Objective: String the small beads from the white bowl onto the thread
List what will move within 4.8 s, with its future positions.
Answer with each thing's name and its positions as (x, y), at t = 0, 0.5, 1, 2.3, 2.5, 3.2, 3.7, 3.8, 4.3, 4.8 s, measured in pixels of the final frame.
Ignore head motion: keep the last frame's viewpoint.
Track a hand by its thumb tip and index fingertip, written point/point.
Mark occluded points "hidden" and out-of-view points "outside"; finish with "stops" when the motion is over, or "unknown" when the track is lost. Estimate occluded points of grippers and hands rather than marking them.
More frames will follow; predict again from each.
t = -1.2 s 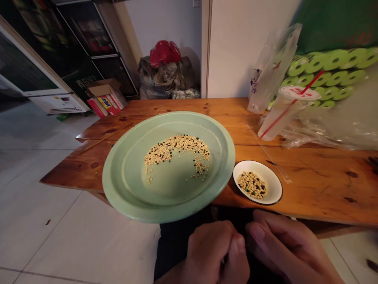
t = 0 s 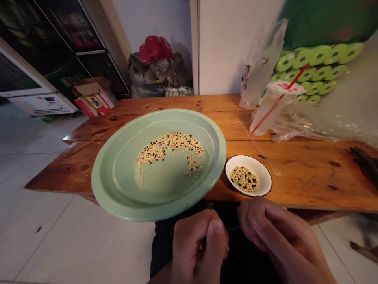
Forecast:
thin green thread: (234, 229) hidden hidden hidden hidden (256, 227) (248, 223) (248, 223) (243, 220) (263, 176)
left hand: (216, 219)/(225, 259) (174, 161)/(169, 170) (180, 178)/(180, 181) unknown
right hand: (254, 209)/(262, 242) (264, 195)/(259, 205) (257, 197)/(251, 199) (249, 195)/(243, 201) (257, 197)/(252, 203) (282, 227)/(278, 241) (256, 229)/(251, 225) (256, 228)/(248, 223) (254, 218)/(254, 231) (273, 180)/(273, 187)

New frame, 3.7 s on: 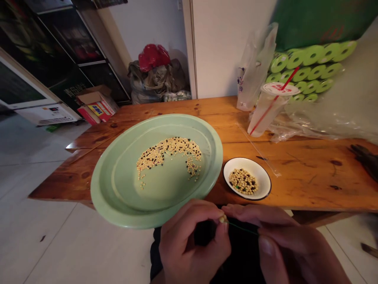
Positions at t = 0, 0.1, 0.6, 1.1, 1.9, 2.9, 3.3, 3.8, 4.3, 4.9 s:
thin green thread: (243, 229) (243, 229) (238, 226) (259, 179) (243, 218) (255, 183) (258, 179) (241, 217) (241, 218) (239, 221)
left hand: (219, 219)/(229, 219) (219, 220)/(229, 220) (221, 221)/(229, 224) (216, 219)/(225, 221) (221, 220)/(227, 219) (217, 219)/(219, 210) (218, 215)/(221, 213) (220, 214)/(219, 212) (218, 219)/(218, 218) (215, 222)/(220, 219)
right hand: (252, 235)/(245, 231) (252, 233)/(242, 229) (249, 223)/(248, 237) (269, 183)/(269, 190) (253, 212)/(254, 223) (268, 187)/(270, 195) (268, 186)/(269, 194) (255, 213)/(259, 227) (257, 214)/(261, 229) (250, 218)/(252, 228)

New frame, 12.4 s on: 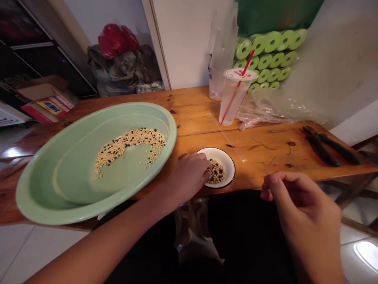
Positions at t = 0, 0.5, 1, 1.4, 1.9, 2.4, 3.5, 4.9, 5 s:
thin green thread: hidden hidden hidden hidden (217, 213) (214, 214) (208, 207) (217, 192) (220, 191)
small cream bead: hidden hidden hidden hidden (193, 209) (190, 209) (205, 207) hidden hidden
left hand: (209, 172)/(210, 175) (141, 150)/(141, 155) (151, 154)/(148, 157) (150, 154)/(148, 145) (199, 213)/(187, 206) (193, 212)/(185, 206) (192, 208)/(198, 216) (166, 205)/(173, 218) (120, 190)/(129, 206)

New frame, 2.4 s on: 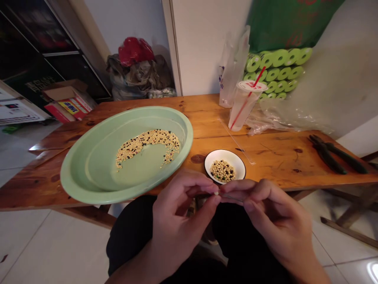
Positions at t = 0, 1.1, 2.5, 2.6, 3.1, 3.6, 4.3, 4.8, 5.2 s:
thin green thread: (234, 200) (228, 196) (232, 186) (236, 185) hidden hidden (212, 194) (215, 195) (216, 198)
small cream bead: (216, 192) (224, 196) hidden hidden hidden hidden hidden hidden hidden
left hand: (216, 197)/(215, 187) (212, 196)/(219, 203) (194, 190)/(200, 202) (161, 173)/(168, 187) (169, 157)/(167, 156) (167, 144)/(164, 146) (201, 196)/(199, 192) (204, 199)/(198, 195) (204, 202)/(201, 197)
right hand: (244, 199)/(254, 211) (229, 193)/(227, 196) (241, 191)/(239, 195) (243, 190)/(242, 193) (237, 188)/(236, 192) (243, 176)/(241, 185) (218, 186)/(217, 197) (220, 188)/(218, 199) (225, 192)/(229, 205)

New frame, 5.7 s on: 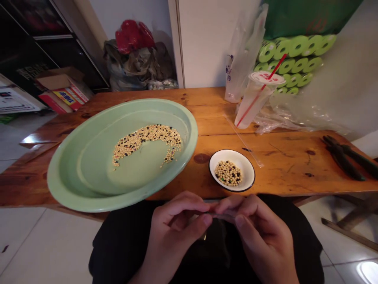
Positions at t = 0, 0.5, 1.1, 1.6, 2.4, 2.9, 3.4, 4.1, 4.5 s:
thin green thread: (224, 215) (222, 216) (219, 202) (258, 180) hidden hidden hidden (236, 217) (230, 215)
left hand: (213, 217)/(211, 214) (215, 224)/(217, 218) (208, 201)/(212, 209) (214, 176)/(214, 177) (184, 214)/(188, 197) (172, 142)/(168, 144) unknown
right hand: (235, 210)/(238, 227) (230, 213)/(233, 227) (230, 196)/(227, 205) (259, 184)/(259, 177) (241, 192)/(240, 202) (245, 193)/(244, 203) (243, 190)/(241, 202) (249, 209)/(251, 225) (244, 212)/(246, 226)

